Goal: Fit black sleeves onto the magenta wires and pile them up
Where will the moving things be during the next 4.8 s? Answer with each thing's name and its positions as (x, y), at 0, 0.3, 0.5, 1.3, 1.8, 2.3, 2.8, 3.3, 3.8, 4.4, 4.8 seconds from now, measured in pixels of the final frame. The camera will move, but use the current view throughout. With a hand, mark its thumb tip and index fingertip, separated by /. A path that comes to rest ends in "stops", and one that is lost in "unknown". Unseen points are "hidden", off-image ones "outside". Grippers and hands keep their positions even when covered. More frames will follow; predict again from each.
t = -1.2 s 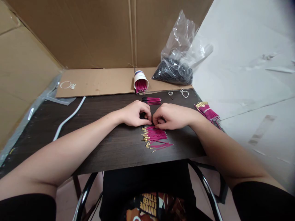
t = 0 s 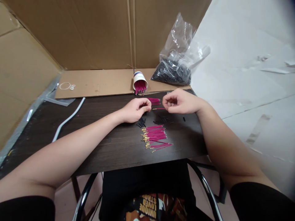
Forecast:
magenta wire with gold tip: (161, 109) (163, 108) (161, 108) (158, 107) (156, 106) (156, 106) (156, 104) (155, 105) (155, 105) (150, 107) (149, 105)
small black sleeve: hidden hidden hidden (152, 107) (152, 106) (152, 106) (151, 104) (151, 105) (151, 105) (144, 108) (144, 106)
left hand: (151, 108)/(148, 111) (151, 109)/(148, 111) (151, 110)/(148, 111) (153, 108)/(153, 107) (152, 107)/(153, 106) (152, 107)/(153, 106) (150, 104)/(153, 104) (152, 107)/(153, 105) (152, 107)/(152, 104) (145, 96)/(144, 99) (145, 97)/(144, 100)
right hand: (169, 111)/(169, 111) (171, 110)/(171, 110) (170, 111)/(170, 110) (163, 109)/(162, 111) (162, 108)/(160, 110) (161, 107)/(159, 109) (160, 105)/(158, 107) (159, 105)/(158, 107) (159, 105)/(158, 107) (153, 107)/(153, 107) (152, 105)/(152, 100)

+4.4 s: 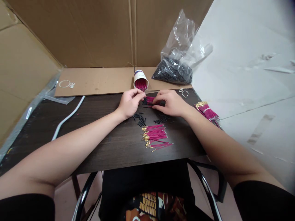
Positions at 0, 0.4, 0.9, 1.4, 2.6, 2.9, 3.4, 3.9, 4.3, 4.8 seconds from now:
magenta wire with gold tip: hidden hidden hidden hidden hidden hidden (150, 125) (150, 125) (150, 113) (156, 98)
left hand: (146, 94)/(145, 98) (146, 96)/(144, 99) (143, 94)/(144, 97) (143, 94)/(144, 98) (156, 121)/(157, 122) (154, 117)/(154, 119) (152, 105)/(152, 102) (152, 104)/(151, 103) (150, 101)/(147, 100) (149, 101)/(147, 100)
right hand: (153, 106)/(153, 106) (152, 104)/(152, 99) (151, 102)/(150, 96) (152, 102)/(152, 98) (163, 110)/(161, 109) (161, 123)/(160, 125) (156, 125)/(155, 126) (157, 124)/(156, 126) (156, 115)/(156, 116) (162, 96)/(157, 97)

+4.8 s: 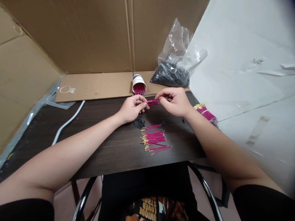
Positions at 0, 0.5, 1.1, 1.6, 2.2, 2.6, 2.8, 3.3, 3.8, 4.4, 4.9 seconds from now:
magenta wire with gold tip: (154, 101) (153, 102) (152, 104) (151, 104) (151, 104) (150, 104) (148, 105) (149, 109) hidden hidden hidden
small black sleeve: (147, 103) (148, 103) (149, 105) (149, 104) (149, 105) (144, 105) (143, 106) (144, 109) hidden hidden hidden
left hand: (147, 104)/(146, 104) (149, 105)/(147, 104) (149, 106)/(149, 106) (149, 107)/(149, 106) (149, 107)/(149, 106) (143, 97)/(142, 100) (141, 95)/(139, 100) (143, 97)/(140, 102) (145, 102)/(142, 104) (153, 127)/(153, 124) (148, 113)/(150, 113)
right hand: (159, 100)/(155, 101) (159, 100)/(155, 103) (155, 103)/(154, 105) (154, 103)/(153, 106) (154, 104)/(153, 106) (154, 104)/(154, 105) (152, 105)/(151, 105) (150, 109)/(149, 101) (150, 104)/(152, 103) (158, 116)/(164, 114) (154, 140)/(155, 138)

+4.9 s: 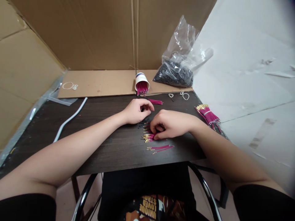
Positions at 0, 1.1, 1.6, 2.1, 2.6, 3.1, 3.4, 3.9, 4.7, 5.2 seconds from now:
magenta wire with gold tip: hidden (153, 132) (161, 113) (159, 114) (156, 105) (157, 104) (156, 104) (154, 104) stops
left hand: (150, 112)/(153, 112) (150, 116)/(148, 118) (150, 118)/(150, 117) (151, 112)/(150, 114) (151, 106)/(153, 104) stops
right hand: (156, 138)/(157, 137) (154, 134)/(157, 135) (164, 115)/(164, 116) (162, 115)/(161, 117) (159, 107)/(159, 110) (160, 105)/(160, 108) (161, 106)/(160, 108) (157, 106)/(157, 108) stops

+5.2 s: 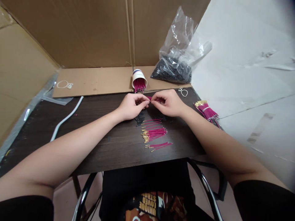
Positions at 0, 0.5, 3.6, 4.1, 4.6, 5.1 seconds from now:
bunch of black-sleeved magenta wires: (149, 98) (149, 98) (155, 97) (156, 97) (153, 96) (153, 96)
right hand: (153, 103)/(153, 105) (155, 102)/(155, 103) (153, 100)/(153, 97) (154, 99)/(153, 97) (154, 101)/(153, 95) (153, 119)/(154, 120)

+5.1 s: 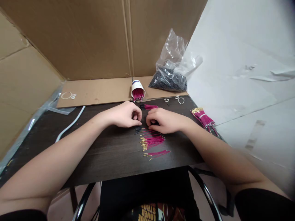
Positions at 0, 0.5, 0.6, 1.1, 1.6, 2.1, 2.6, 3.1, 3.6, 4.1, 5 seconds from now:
magenta wire with gold tip: (148, 128) (149, 126) (150, 123) (153, 115) (150, 110) (149, 110) (149, 110) stops
left hand: (141, 125)/(138, 123) (143, 125)/(140, 125) (144, 123)/(141, 122) (144, 119)/(143, 120) (143, 110)/(142, 112) (144, 110)/(142, 112) (143, 109)/(142, 111) (144, 110)/(143, 111) (144, 110)/(143, 111) (145, 110)/(143, 112) (141, 106)/(139, 108)
right hand: (152, 127)/(152, 128) (151, 124)/(153, 127) (153, 121)/(154, 124) (156, 114)/(155, 116) (154, 111)/(153, 112) (153, 111)/(152, 112) (154, 111)/(153, 112) (152, 112)/(151, 113) (151, 113)/(149, 113) (150, 113)/(149, 113) (150, 110)/(149, 111)

